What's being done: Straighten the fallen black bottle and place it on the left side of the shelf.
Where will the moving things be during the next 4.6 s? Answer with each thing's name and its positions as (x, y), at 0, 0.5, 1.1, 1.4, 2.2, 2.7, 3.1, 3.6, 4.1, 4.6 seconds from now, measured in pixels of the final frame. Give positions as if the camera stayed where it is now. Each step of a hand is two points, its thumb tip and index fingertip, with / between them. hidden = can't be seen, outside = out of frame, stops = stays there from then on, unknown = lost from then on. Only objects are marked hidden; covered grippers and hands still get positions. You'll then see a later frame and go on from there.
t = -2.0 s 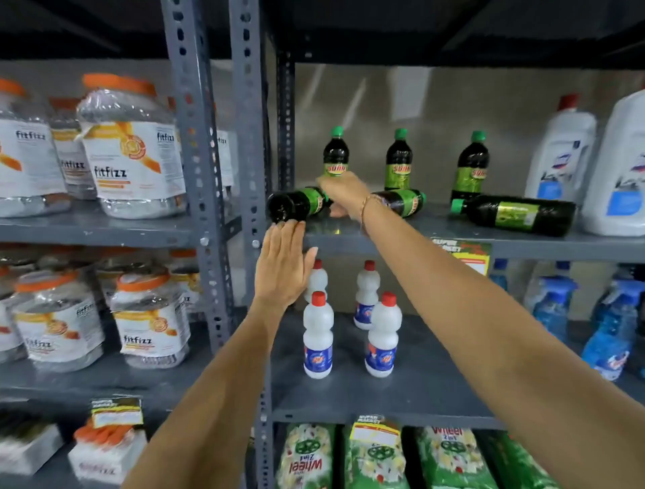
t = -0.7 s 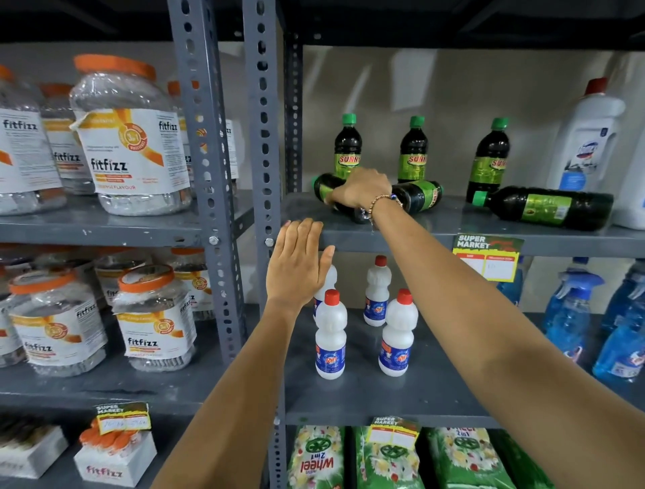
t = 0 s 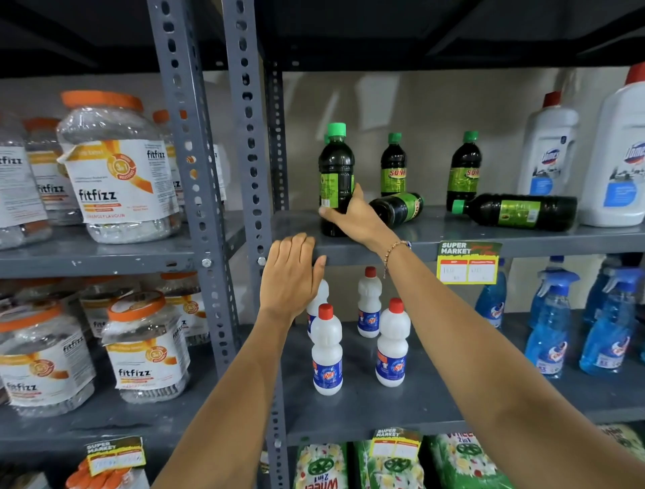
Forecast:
left hand: (319, 253)/(304, 243) (318, 255)/(304, 243) (316, 254)/(305, 243) (318, 255)/(305, 243) (317, 254)/(305, 244) (318, 254)/(306, 244) (319, 254)/(307, 247) (329, 226)/(306, 207) (340, 232)/(327, 213) (343, 238)/(325, 215)
right hand: (321, 209)/(342, 194) (325, 218)/(338, 202) (319, 226)/(352, 201) (321, 230)/(349, 207) (321, 229)/(351, 196) (322, 232)/(349, 200) (323, 233)/(350, 203) (336, 225)/(346, 209) (339, 228)/(346, 213) (345, 233)/(349, 216)

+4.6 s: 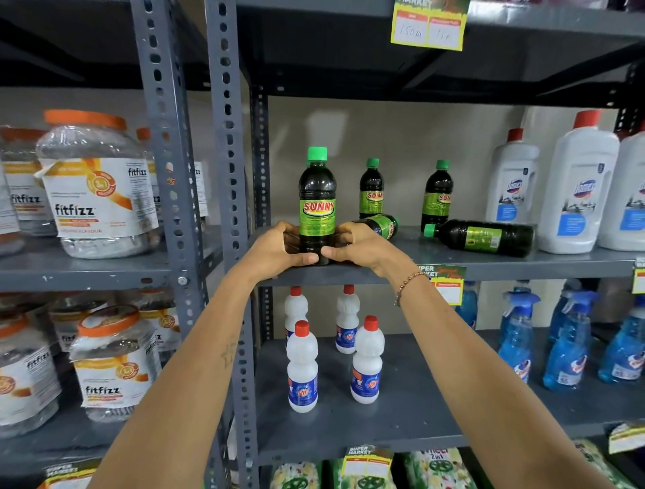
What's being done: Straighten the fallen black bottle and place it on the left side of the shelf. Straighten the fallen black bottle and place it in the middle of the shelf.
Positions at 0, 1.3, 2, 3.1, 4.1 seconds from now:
black Sunny bottle with green cap: (378, 227) (381, 234) (380, 236) (385, 206) (383, 205)
left hand: (319, 259)/(302, 235) (374, 266)/(358, 264) (375, 263)/(359, 266) stops
right hand: (321, 254)/(326, 236) (377, 210)/(386, 215) (374, 216)/(387, 215) (384, 213)/(401, 213) (387, 246)/(406, 221)

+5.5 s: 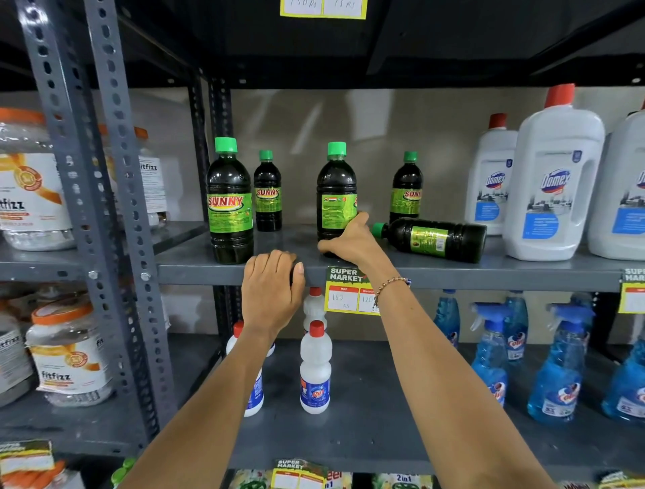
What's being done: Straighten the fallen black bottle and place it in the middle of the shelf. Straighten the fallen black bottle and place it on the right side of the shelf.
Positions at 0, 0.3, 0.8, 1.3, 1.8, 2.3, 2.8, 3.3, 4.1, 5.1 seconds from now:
black Sunny bottle with green cap: (430, 239) (430, 239) (430, 239) (430, 239) (430, 239) (430, 239) (430, 239) (430, 239) (430, 239) (427, 203)
left hand: (294, 261)/(288, 266) (294, 261)/(288, 266) (294, 262)/(288, 265) (293, 261)/(287, 264) (296, 261)/(289, 267) (330, 241)/(326, 228) (330, 246)/(317, 230) (327, 249)/(314, 231) (378, 266)/(374, 267) (409, 264)/(395, 264)
right hand: (318, 247)/(348, 224) (313, 246)/(347, 225) (317, 245)/(331, 231) (317, 248)/(338, 227) (321, 252)/(347, 225) (337, 248)/(343, 232) (340, 251)/(340, 231) (337, 253)/(335, 231) (404, 220)/(402, 214) (415, 214)/(441, 215)

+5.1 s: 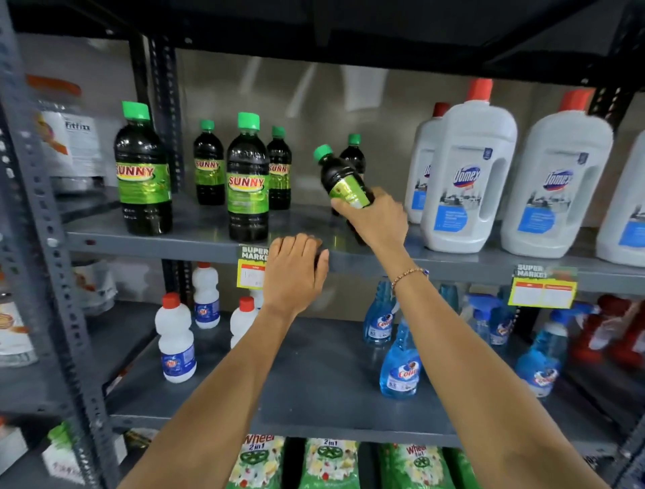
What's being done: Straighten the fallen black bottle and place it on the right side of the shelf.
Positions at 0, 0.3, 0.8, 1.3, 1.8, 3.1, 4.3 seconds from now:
left hand: (321, 249)/(312, 249) (321, 250)/(314, 248) (321, 251)/(313, 247) (322, 251)/(314, 248) (322, 251)/(315, 249) (321, 252)/(315, 249) (327, 235)/(310, 224)
right hand: (333, 201)/(363, 204) (340, 199)/(360, 206) (340, 229)/(365, 206) (335, 230)/(370, 203) (335, 224)/(370, 202) (334, 234)/(367, 202) (343, 234)/(371, 207)

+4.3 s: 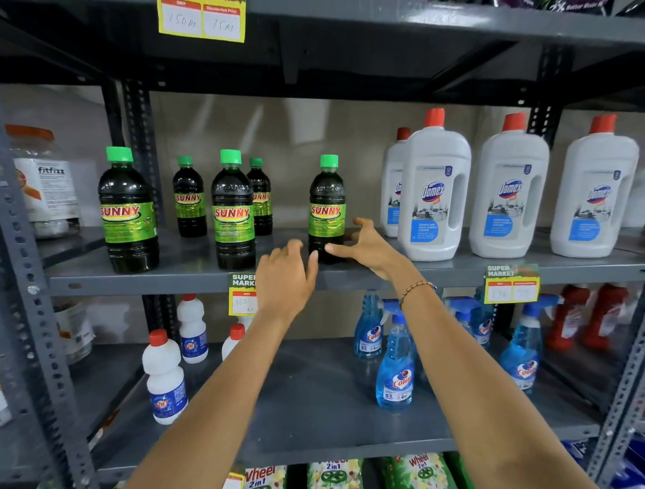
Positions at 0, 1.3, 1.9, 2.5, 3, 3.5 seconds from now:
left hand: (312, 254)/(295, 244) (332, 255)/(319, 235) (311, 253)/(300, 237) (227, 258)/(219, 238) (228, 257)/(223, 238) (223, 265)/(221, 241)
right hand: (327, 251)/(350, 224) (338, 258)/(340, 237) (354, 234)/(360, 233) (224, 264)/(238, 241) (229, 264)/(246, 237) (231, 263)/(248, 239)

